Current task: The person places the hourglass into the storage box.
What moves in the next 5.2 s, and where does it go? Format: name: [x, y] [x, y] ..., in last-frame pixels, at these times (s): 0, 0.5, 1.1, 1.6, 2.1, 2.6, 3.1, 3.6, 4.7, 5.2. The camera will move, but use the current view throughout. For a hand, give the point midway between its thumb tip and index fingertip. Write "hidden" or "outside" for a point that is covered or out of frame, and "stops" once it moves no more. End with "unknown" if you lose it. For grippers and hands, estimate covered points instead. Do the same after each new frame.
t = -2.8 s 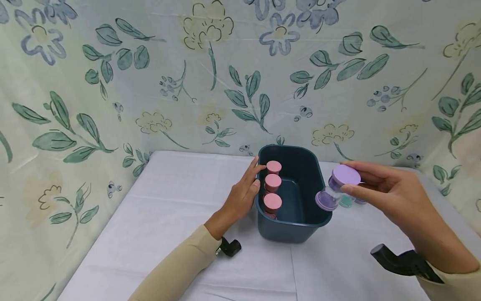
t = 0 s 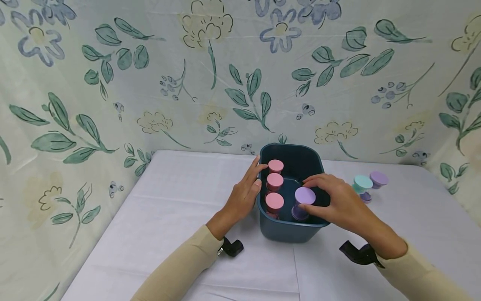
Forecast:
purple hourglass: [302, 204] [300, 207] [299, 209] [298, 210] stops
right hand: [307, 198] [305, 201] [303, 206] [303, 207] [302, 211] [302, 211] [301, 209] [301, 203] [331, 187] [357, 177]

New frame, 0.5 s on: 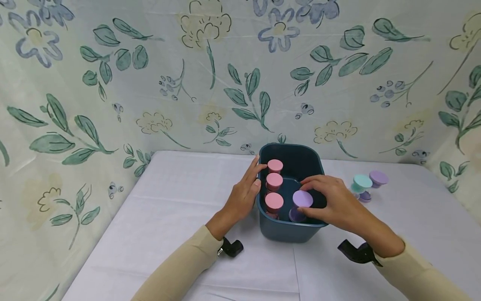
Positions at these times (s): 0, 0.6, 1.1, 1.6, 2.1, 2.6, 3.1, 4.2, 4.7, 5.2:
right hand: [305, 201] [303, 205] [302, 207] [302, 210] [301, 210] [300, 208] [300, 202] [331, 186] [356, 177] [365, 175]

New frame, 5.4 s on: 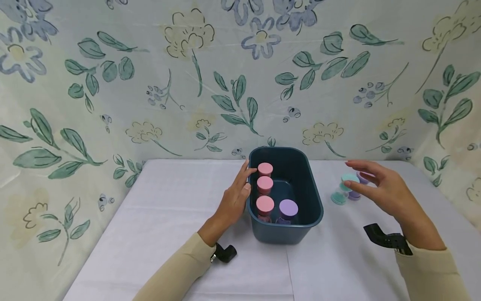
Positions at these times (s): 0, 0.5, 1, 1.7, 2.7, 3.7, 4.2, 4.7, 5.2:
teal hourglass: [344, 189] [344, 189] [344, 189] [344, 189] [337, 190] [337, 190] [335, 188] [338, 182] [336, 178]
right hand: [352, 173] [353, 174] [353, 175] [351, 176] [343, 180] [343, 180] [344, 179] [347, 172] [346, 168]

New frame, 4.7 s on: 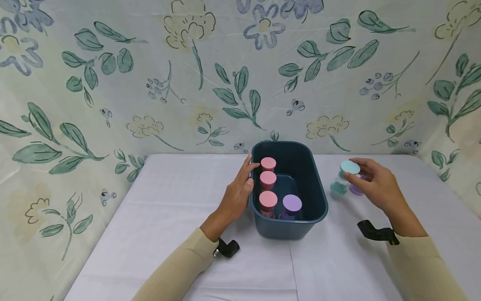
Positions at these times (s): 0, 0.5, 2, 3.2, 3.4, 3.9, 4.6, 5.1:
teal hourglass: [344, 178] [342, 174] [343, 158] [310, 152] [306, 154] [300, 162] [297, 171] [294, 176]
right hand: [353, 167] [352, 163] [352, 145] [317, 139] [313, 141] [306, 151] [300, 161] [298, 167]

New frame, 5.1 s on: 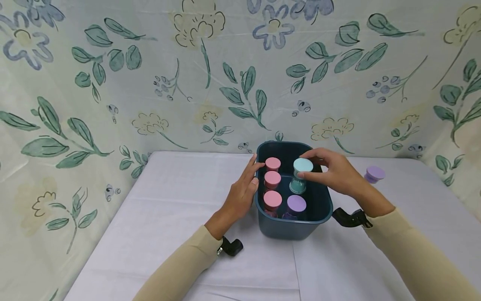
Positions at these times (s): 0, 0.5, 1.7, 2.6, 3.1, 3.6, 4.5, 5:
teal hourglass: [300, 176] [296, 182] [293, 186] stops
right hand: [304, 168] [300, 174] [296, 180] [297, 185] [297, 185] [296, 184] [296, 178] [306, 168]

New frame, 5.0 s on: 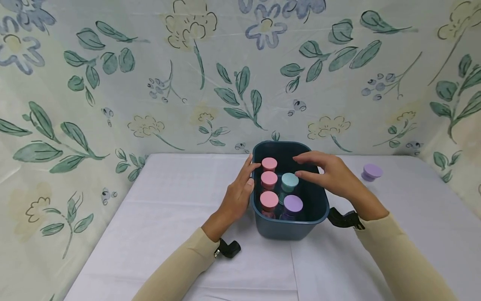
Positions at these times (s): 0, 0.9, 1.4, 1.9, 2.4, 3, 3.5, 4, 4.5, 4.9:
right hand: [300, 167] [340, 156] [367, 152] [385, 151] [388, 156] [384, 162] [381, 166] [378, 168] [376, 171] [376, 172]

